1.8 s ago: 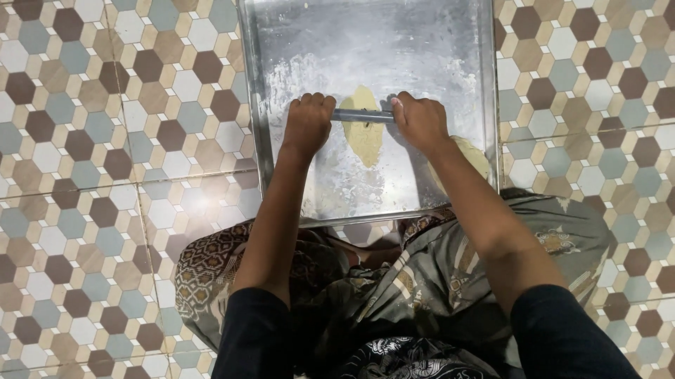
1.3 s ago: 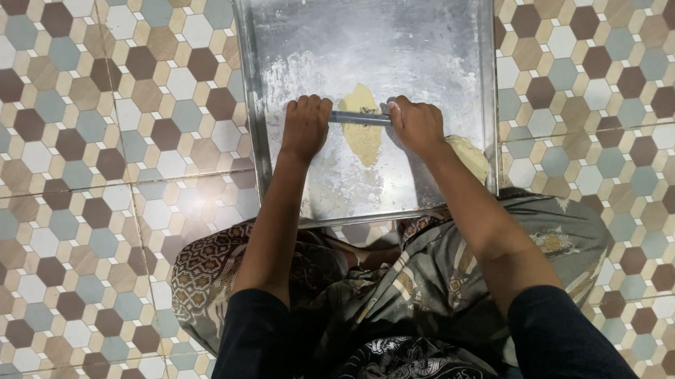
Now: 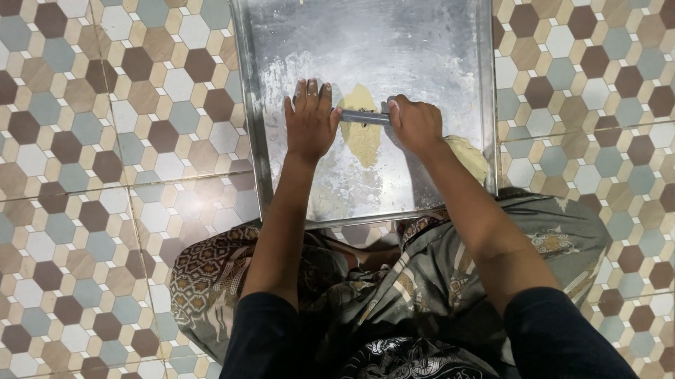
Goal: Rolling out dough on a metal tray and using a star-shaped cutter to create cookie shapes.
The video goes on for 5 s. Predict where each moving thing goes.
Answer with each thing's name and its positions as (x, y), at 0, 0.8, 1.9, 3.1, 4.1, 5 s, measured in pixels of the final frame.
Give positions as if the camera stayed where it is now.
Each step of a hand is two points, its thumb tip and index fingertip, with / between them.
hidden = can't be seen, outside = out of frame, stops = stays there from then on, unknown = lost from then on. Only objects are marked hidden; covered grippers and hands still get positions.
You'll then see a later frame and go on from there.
right hand: (392, 100)/(401, 113) (399, 107)/(404, 71) (392, 103)/(404, 71) (390, 103)/(404, 75) (392, 100)/(404, 73) (393, 97)/(409, 62)

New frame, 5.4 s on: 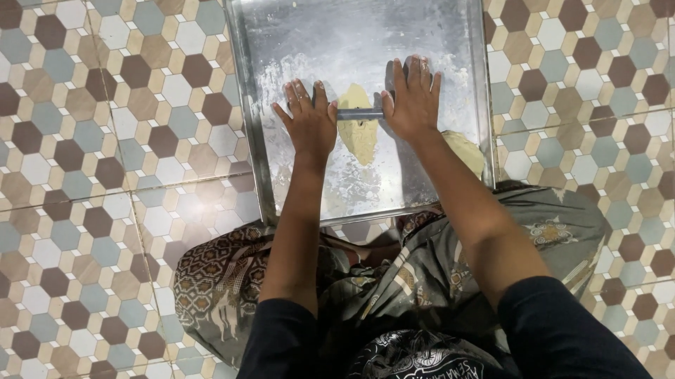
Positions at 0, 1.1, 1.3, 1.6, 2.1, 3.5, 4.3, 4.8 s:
right hand: (385, 93)/(399, 60) (389, 91)/(400, 56) (388, 95)/(400, 63) (387, 100)/(401, 71) (389, 89)/(400, 58) (389, 97)/(399, 68) (390, 100)/(400, 72) (390, 99)/(399, 74)

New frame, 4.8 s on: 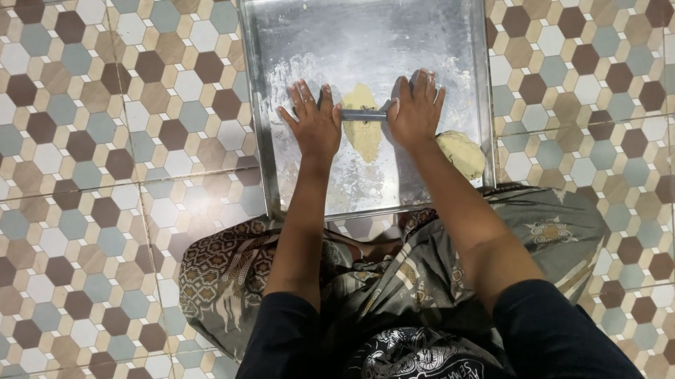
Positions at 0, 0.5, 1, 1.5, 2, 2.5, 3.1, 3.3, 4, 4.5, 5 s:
right hand: (394, 101)/(403, 77) (394, 96)/(410, 62) (393, 103)/(406, 72) (392, 98)/(407, 66) (392, 100)/(404, 73) (393, 100)/(407, 68) (392, 100)/(407, 72) (392, 98)/(408, 70) (391, 100)/(406, 76) (393, 96)/(405, 69) (393, 99)/(407, 75)

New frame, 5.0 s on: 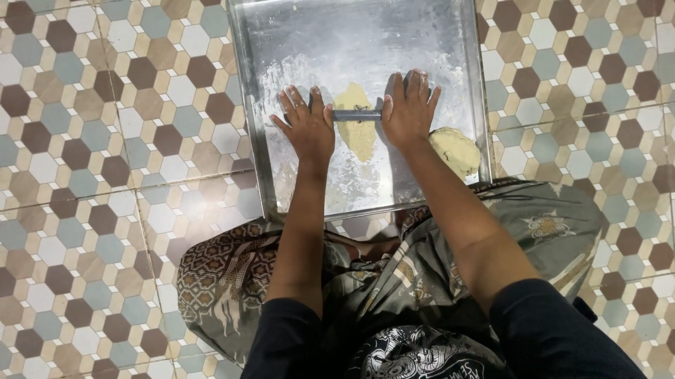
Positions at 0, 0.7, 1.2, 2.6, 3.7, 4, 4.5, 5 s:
gray pipe rolling pin: (356, 115) (356, 111) (357, 120) (354, 110) (355, 102) (356, 104) (358, 115) (443, 96)
left hand: (329, 106)/(314, 88) (326, 94)/(313, 79) (329, 110)/(316, 93) (331, 97)/(320, 98) (284, 131)/(281, 126) (289, 152)/(288, 146) (295, 151)/(291, 144) (344, 130)/(335, 119)
right hand: (388, 99)/(400, 74) (386, 86)/(403, 58) (384, 104)/(399, 74) (375, 98)/(385, 78) (378, 118)/(386, 112) (378, 123)/(386, 118) (376, 134)/(387, 128) (431, 140)/(428, 144)

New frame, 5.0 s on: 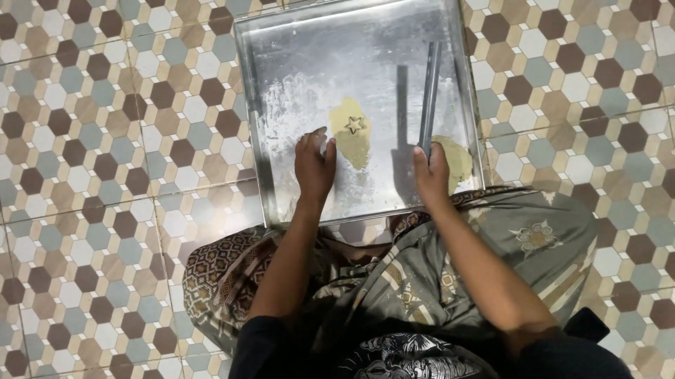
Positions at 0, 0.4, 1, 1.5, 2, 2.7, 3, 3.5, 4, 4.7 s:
gray pipe rolling pin: (429, 105) (397, 104) (404, 98) (401, 99) (398, 100) (394, 102) (399, 103) (387, 132) (342, 222) (342, 222)
star-shaped metal cookie cutter: (354, 125) (356, 124) (357, 127) (355, 129) (354, 128) (349, 122) (320, 112) (306, 109) (316, 217) (346, 140)
left hand: (333, 141)/(326, 131) (364, 142)/(350, 121) (360, 137)/(347, 129) (358, 136)/(348, 127) (357, 135)/(346, 126) (357, 129)/(347, 121) (325, 117)/(314, 114) (313, 115)/(298, 107) (318, 222)/(309, 221) (349, 150)/(340, 138)
right hand: (419, 148)/(418, 153) (397, 143)/(398, 148) (400, 141)/(396, 146) (398, 143)/(394, 148) (396, 144)/(391, 149) (394, 146)/(390, 150) (397, 145)/(392, 150) (383, 169)/(391, 172) (363, 244)/(364, 227) (361, 237)/(367, 226)

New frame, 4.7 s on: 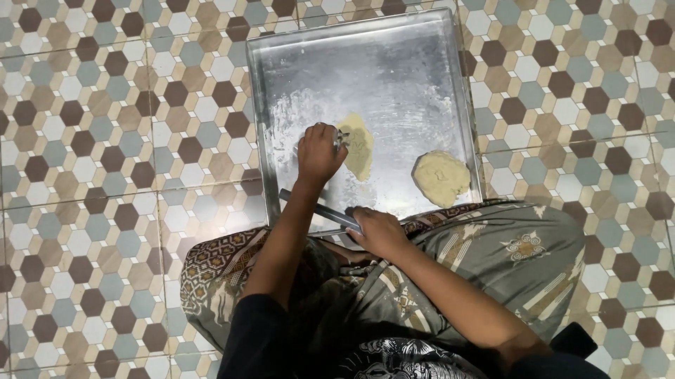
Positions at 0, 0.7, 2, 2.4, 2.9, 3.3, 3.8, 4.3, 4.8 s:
star-shaped metal cookie cutter: (340, 138) (340, 128) (343, 127) stops
left hand: (341, 148)/(333, 136) (344, 135)/(333, 124) (345, 137)/(333, 124) (344, 136)/(334, 125) stops

